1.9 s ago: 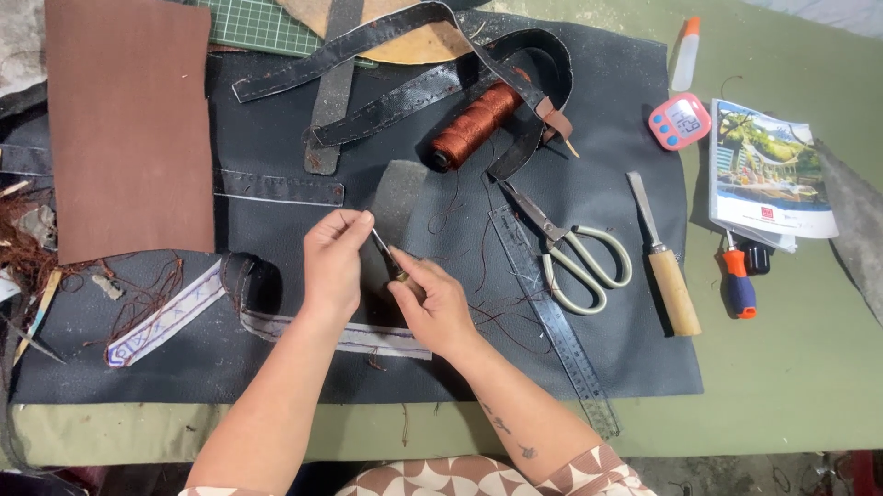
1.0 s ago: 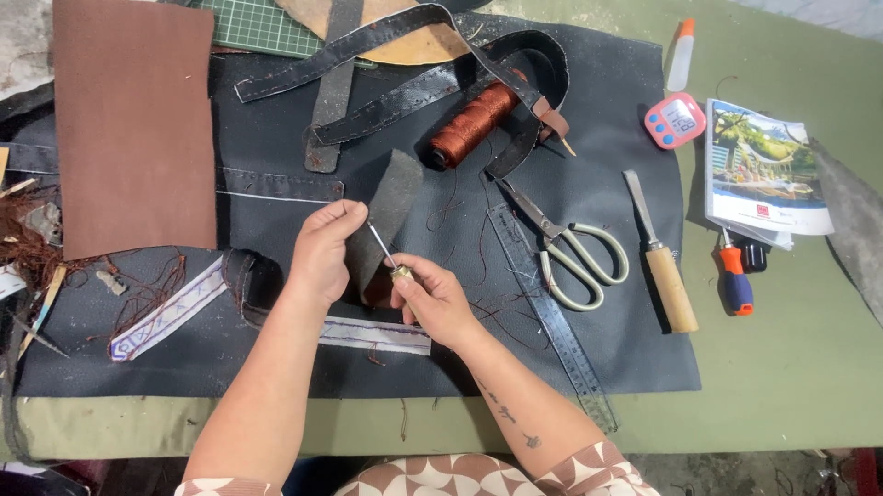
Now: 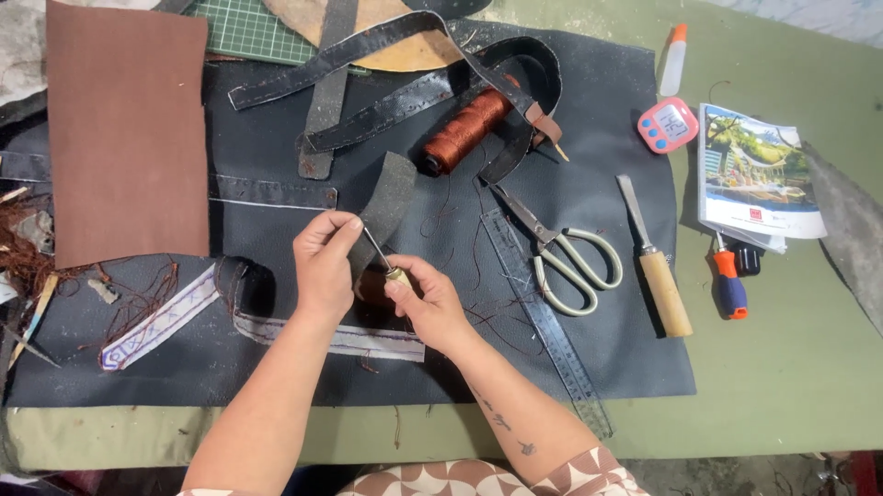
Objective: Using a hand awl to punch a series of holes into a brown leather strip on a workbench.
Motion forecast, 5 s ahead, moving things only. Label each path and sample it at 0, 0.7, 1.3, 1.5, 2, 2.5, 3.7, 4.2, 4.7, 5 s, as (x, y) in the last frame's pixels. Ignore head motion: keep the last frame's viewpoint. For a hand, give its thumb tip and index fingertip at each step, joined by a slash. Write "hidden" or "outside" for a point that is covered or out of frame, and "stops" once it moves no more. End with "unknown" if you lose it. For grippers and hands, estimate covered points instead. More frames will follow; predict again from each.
wooden-handled awl: (393, 273) (399, 275) (397, 277) (411, 267) (411, 268) (408, 273) (421, 263) (428, 258) (429, 259) (466, 251)
brown leather strip with gray back: (375, 227) (382, 237) (380, 244) (391, 239) (394, 234) (391, 234) (374, 223) (379, 224) (389, 228) (393, 224)
length of brown thread: hidden hidden hidden hidden hidden hidden (383, 213) (389, 219) (397, 227) (421, 224)
left hand: (358, 220)/(362, 226) (369, 222)/(371, 228) (370, 223)/(371, 226) (381, 231)/(386, 226) (377, 225)/(391, 236) (377, 229)/(383, 231) (355, 218)/(365, 219) (363, 216)/(369, 221) (375, 220)/(379, 224) (374, 221)/(378, 225)
right hand: (392, 281)/(384, 263) (398, 278)/(385, 271) (403, 281)/(386, 277) (406, 271)/(399, 261) (408, 274)/(402, 263) (415, 272)/(395, 266) (418, 269)/(410, 260) (423, 264)/(415, 255) (428, 264)/(418, 253) (465, 252)/(451, 240)

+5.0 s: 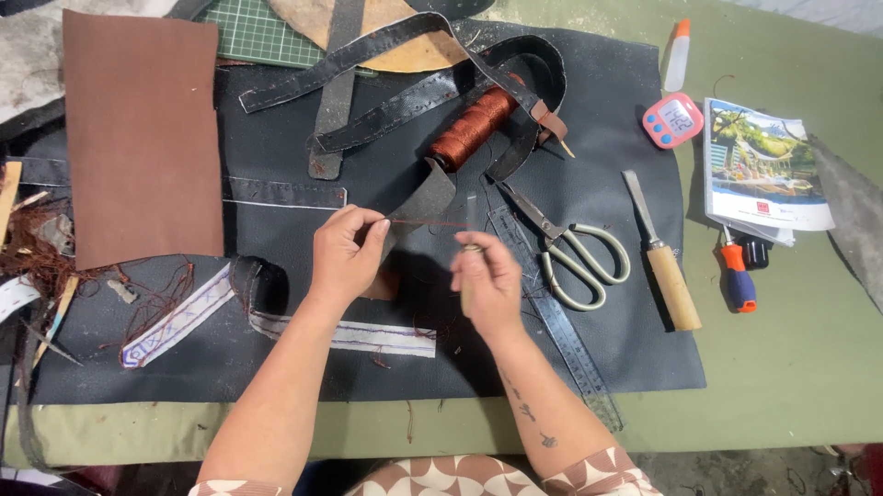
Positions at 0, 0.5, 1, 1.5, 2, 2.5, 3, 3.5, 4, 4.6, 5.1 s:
wooden-handled awl: (472, 248) (711, 323) (876, 415) (654, 341) (447, 273) (451, 271) (451, 265) (460, 263) (460, 263) (506, 248) (472, 268)
brown leather strip with gray back: (400, 225) (394, 222) (378, 215) (385, 216) (356, 223) (356, 223) (388, 203) (353, 215) (338, 226) (406, 253) (433, 269)
length of brown thread: (428, 223) (557, 254) (616, 294) (555, 314) hidden hidden hidden hidden hidden hidden hidden
left hand: (382, 220)/(386, 225) (376, 221)/(384, 225) (361, 215)/(367, 219) (372, 215)/(375, 210) (484, 427)/(508, 377) (461, 312)/(465, 301) (411, 260)/(407, 234) (381, 260)/(366, 240) (340, 244)/(329, 227) (391, 261)/(398, 237) (455, 278)/(430, 244)
right hand: (472, 249)/(458, 238) (746, 301)/(740, 287) outside (623, 304)/(662, 299) (423, 290)/(434, 240) (429, 289)/(431, 245) (432, 283)/(432, 243) (441, 272)/(443, 236) (443, 272)/(445, 235) (478, 249)/(502, 211) (439, 282)/(455, 242)

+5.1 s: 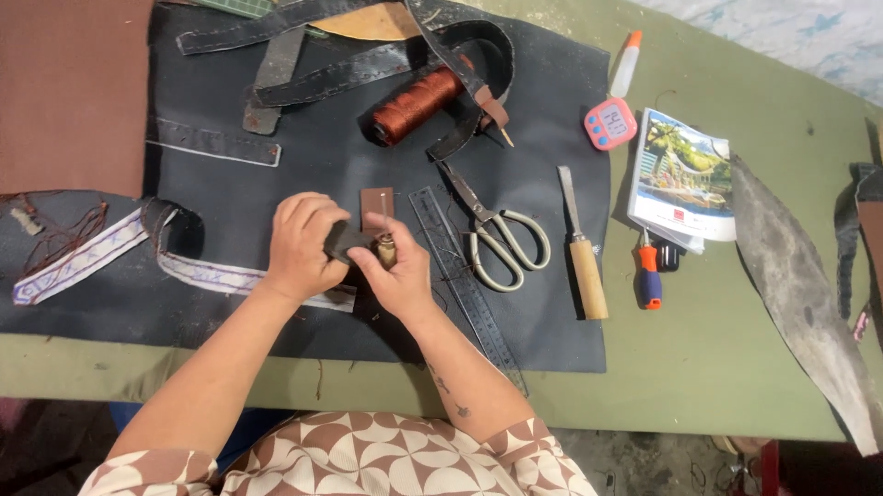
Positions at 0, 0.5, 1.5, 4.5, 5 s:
wooden-handled awl: (385, 244) (413, 227) (435, 221) hidden (438, 221)
brown leather strip with gray back: (348, 241) (373, 202) (371, 235) (317, 200) (398, 227)
left hand: (364, 251)/(345, 215) (366, 257)/(372, 231) (361, 226)/(373, 234) (307, 207)/(315, 192) (387, 213)/(387, 213)
right hand: (351, 253)/(371, 217) (388, 225)/(394, 209) (400, 217)/(434, 188) (618, 268)/(637, 242) (415, 228)/(418, 203)

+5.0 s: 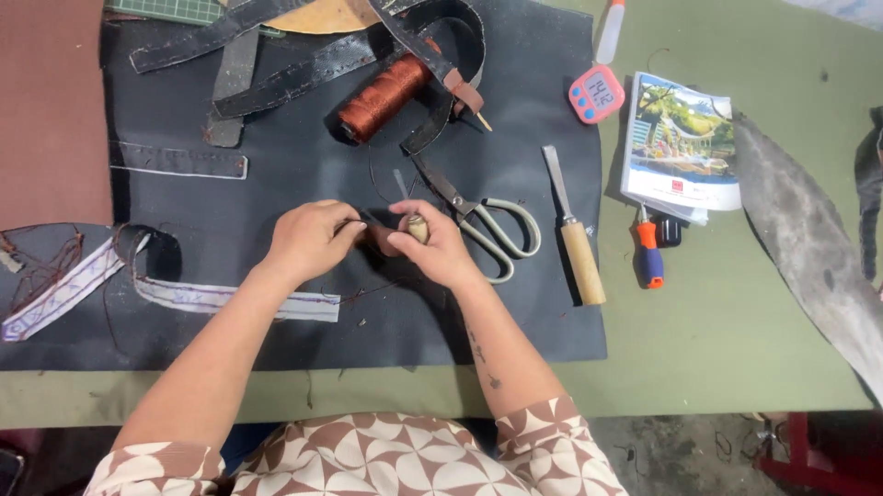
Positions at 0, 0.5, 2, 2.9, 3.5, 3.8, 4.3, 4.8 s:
brown leather strip with gray back: (375, 234) (358, 232) (374, 237) (377, 252) (359, 251) (360, 247) (363, 250) (368, 253)
left hand: (359, 223)/(361, 222) (327, 208)/(331, 208) (348, 238)/(348, 230) (352, 247)/(355, 243) (313, 207)/(317, 207) (318, 207)/(321, 207) (329, 213)/(331, 214) (342, 223)/(342, 225)
right hand: (391, 235)/(393, 208) (395, 226)/(399, 201) (401, 220)/(405, 197) (411, 226)/(414, 208) (407, 223)/(409, 206) (405, 223)/(407, 206) (408, 225)/(413, 204) (411, 228)/(414, 211)

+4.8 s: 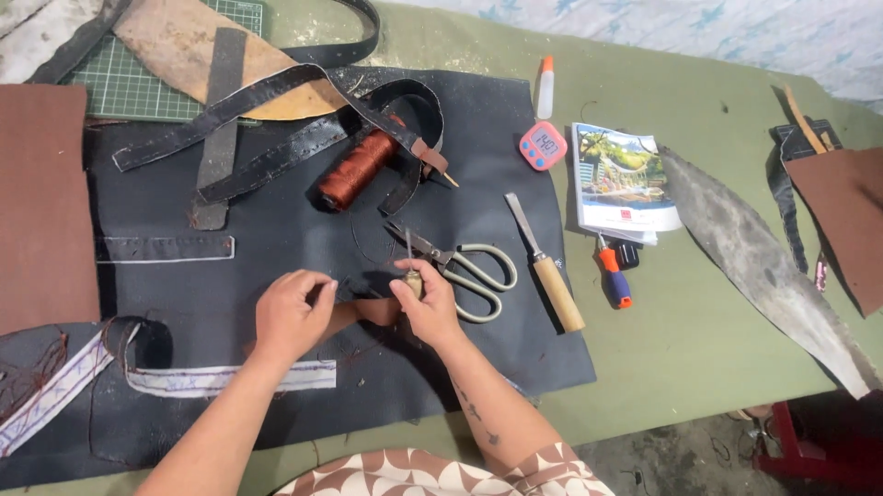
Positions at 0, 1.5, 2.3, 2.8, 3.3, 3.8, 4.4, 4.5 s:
wooden-handled awl: (413, 280) (350, 279) (344, 279) stops
brown leather strip with gray back: (359, 310) (325, 244) (322, 240) (325, 239) stops
left hand: (332, 285)/(332, 286) (311, 240)/(320, 236) (307, 237)/(319, 229) (308, 238)/(318, 229) (308, 238)/(318, 229) (309, 238)/(319, 230) (315, 242)/(316, 243) (311, 243)/(316, 246)
right hand: (396, 281)/(398, 264) (348, 288)/(343, 263) stops

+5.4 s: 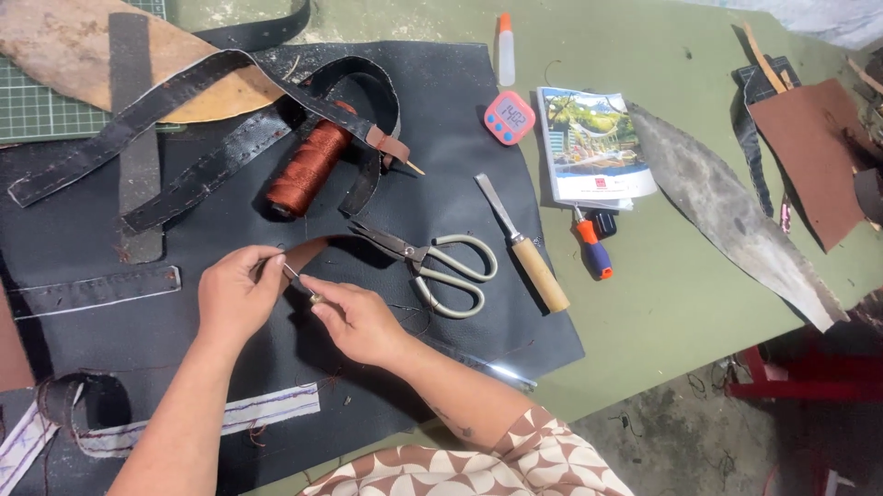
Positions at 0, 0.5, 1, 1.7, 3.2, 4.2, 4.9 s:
wooden-handled awl: (312, 295) (312, 298) (325, 301) (333, 301) (331, 289) (324, 293) (323, 304)
left hand: (276, 258)/(282, 254) (280, 262)/(284, 257) (289, 263)/(291, 258) (284, 266)/(290, 259) (273, 266)/(283, 253) (277, 259)/(284, 253) (290, 269)/(291, 269)
right hand: (317, 303)/(303, 276) (316, 306)/(301, 280) (328, 303)/(313, 282) (337, 298)/(317, 278) (332, 301)/(323, 271) (331, 304)/(322, 277) (330, 316)/(313, 291)

